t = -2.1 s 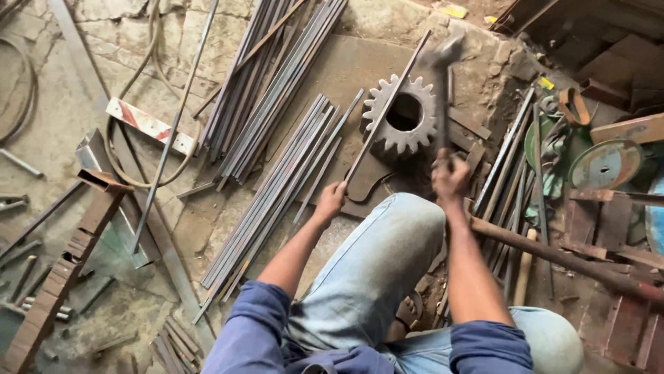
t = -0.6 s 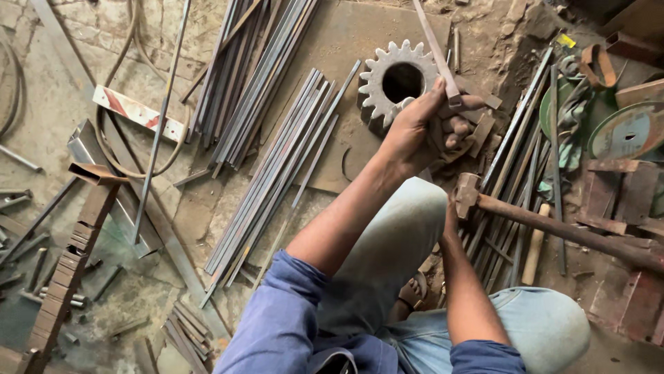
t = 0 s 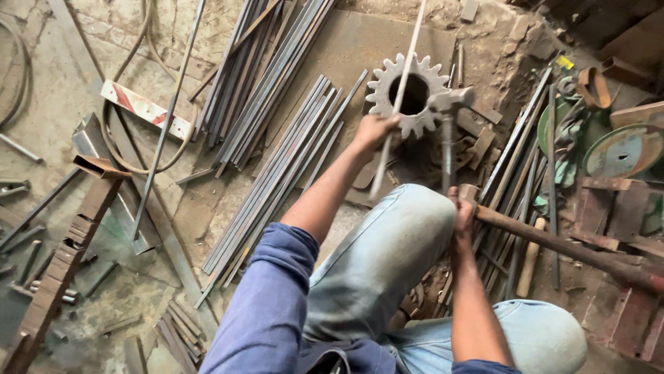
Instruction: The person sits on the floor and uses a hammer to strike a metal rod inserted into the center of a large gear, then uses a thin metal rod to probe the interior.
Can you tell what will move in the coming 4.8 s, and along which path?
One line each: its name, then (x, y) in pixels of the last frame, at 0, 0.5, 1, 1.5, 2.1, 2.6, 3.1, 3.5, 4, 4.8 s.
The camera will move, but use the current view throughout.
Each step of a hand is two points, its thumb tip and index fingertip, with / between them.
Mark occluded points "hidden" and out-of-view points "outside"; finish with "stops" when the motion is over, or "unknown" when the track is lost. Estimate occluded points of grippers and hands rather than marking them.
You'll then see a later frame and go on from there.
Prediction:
hammer with metal handle: (448, 140) (435, 100) (457, 72) (453, 149) (456, 153) (588, 56) (443, 116) (429, 156) (480, 116) (535, 15)
thin square steel rod: (400, 96) (408, 66) (370, 123) (402, 47) (425, 72) (376, 135) (366, 143) (368, 131) (391, 112) (392, 113)
left hand: (401, 113)/(400, 127) (364, 137)/(367, 151) (323, 193)/(326, 206) (339, 161)/(343, 171) (386, 128)/(382, 134) (326, 201)/(319, 205) (313, 203)/(310, 210) (331, 198)/(317, 197) (374, 142)/(362, 149) (375, 144)/(362, 152)
right hand: (451, 190)/(439, 204) (444, 141)/(440, 149) (458, 127)/(447, 133) (453, 178)/(455, 194) (461, 187)/(452, 205) (550, 128)/(522, 129) (440, 148)/(439, 165) (443, 184)/(439, 204) (489, 157)/(487, 163) (539, 62)/(546, 60)

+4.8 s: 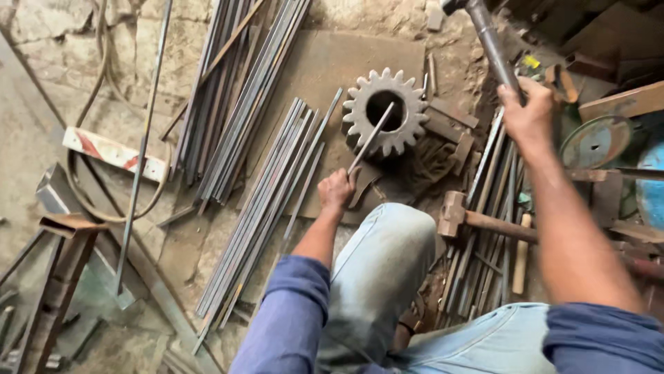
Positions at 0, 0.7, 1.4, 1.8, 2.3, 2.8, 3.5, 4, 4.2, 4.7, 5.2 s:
hammer with metal handle: (493, 47) (426, 179) (422, 177) (431, 190) (433, 199) (436, 167) (429, 135) (418, 179) (419, 173) (458, 152) (406, 138)
thin square steel rod: (369, 140) (356, 164) (383, 120) (428, 86) (437, 84) (388, 120) (374, 101) (407, 89) (414, 78) (368, 117) (339, 158)
left hand: (357, 172)/(345, 180) (330, 219)/(318, 218) (384, 157)/(390, 164) (435, 139)/(466, 135) (444, 121)/(463, 147) (381, 159)/(384, 173) (336, 189)/(335, 202) (407, 111)/(427, 131) (415, 98)/(434, 117) (350, 179)/(351, 195) (315, 229)/(316, 242)
right hand: (503, 90)/(509, 86) (439, 213)/(449, 199) (432, 212)/(443, 195) (433, 210)/(445, 194) (432, 214)/(443, 199) (441, 209)/(438, 217) (425, 179)/(430, 175) (424, 207)/(428, 205) (423, 207)/(421, 219) (457, 200)/(445, 211) (410, 172)/(413, 178)

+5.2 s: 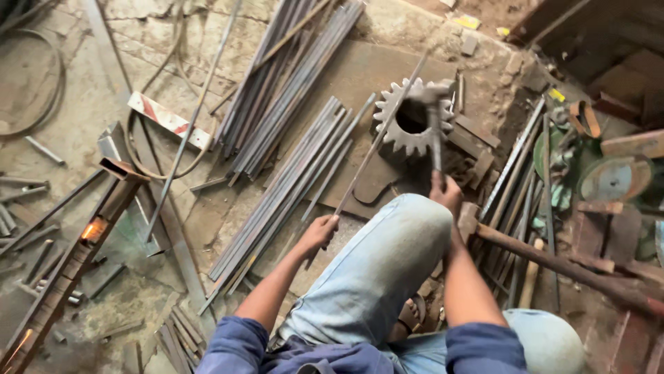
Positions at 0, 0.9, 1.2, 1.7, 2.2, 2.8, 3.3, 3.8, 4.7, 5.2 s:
hammer with metal handle: (436, 140) (448, 163) (437, 177) (442, 177) (441, 181) (445, 196) (441, 186) (441, 198) (577, 189) (525, 86)
thin square steel rod: (368, 154) (298, 58) stops
thin square steel rod: hidden hidden (289, 167) (299, 163) (388, 123) (472, 109) (491, 103) (471, 111) (453, 96) (424, 84)
left hand: (336, 216)/(335, 230) (284, 163)/(274, 155) (263, 198)/(255, 199) (266, 195)/(258, 199) (366, 167)/(364, 145) (460, 150)/(478, 152) (496, 132)/(519, 162) (464, 148)/(471, 166) (396, 170)/(392, 169) (379, 171)/(372, 174)
right hand: (436, 172)/(437, 179) (452, 210)/(455, 207) (447, 216)/(450, 216) (446, 214)/(453, 217) (446, 214)/(451, 219) (443, 209)/(449, 215) (444, 212)/(448, 215) (437, 223)/(435, 223) (530, 189)/(516, 186) (493, 153)/(477, 161)

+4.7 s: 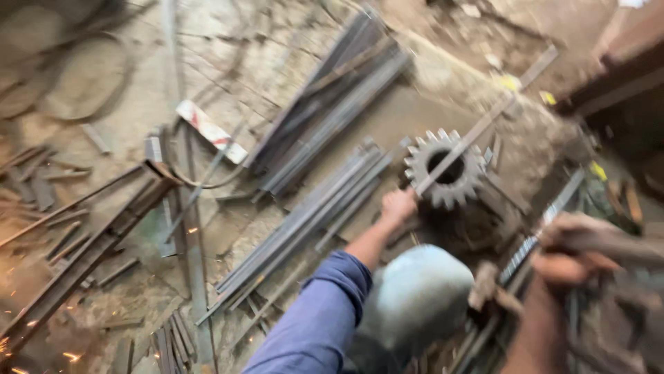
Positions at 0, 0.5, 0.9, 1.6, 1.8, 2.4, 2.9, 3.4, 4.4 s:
hammer with metal handle: (612, 245) (560, 131) (474, 181) (472, 221) (472, 226) (469, 215) (520, 169) (576, 128) (534, 103)
thin square steel rod: (479, 127) (451, 114) (450, 130) (500, 121) (505, 117) (475, 129) (439, 136) (407, 176) (391, 184)
left hand: (415, 197)/(411, 196) (398, 198)/(390, 199) (392, 213)/(384, 213) (503, 154)/(517, 171) (507, 149)/(529, 166) (468, 141)/(488, 157) (387, 205)/(386, 215) (362, 228)/(362, 244) (333, 241)/(322, 263)
right hand: (560, 239)/(545, 232) (522, 197)/(503, 201) (466, 219)/(466, 232) (467, 245)/(469, 250) (468, 242)/(468, 253) (471, 244)/(463, 256) (497, 218)/(484, 218) (544, 176)/(524, 183) (506, 156)/(495, 167)

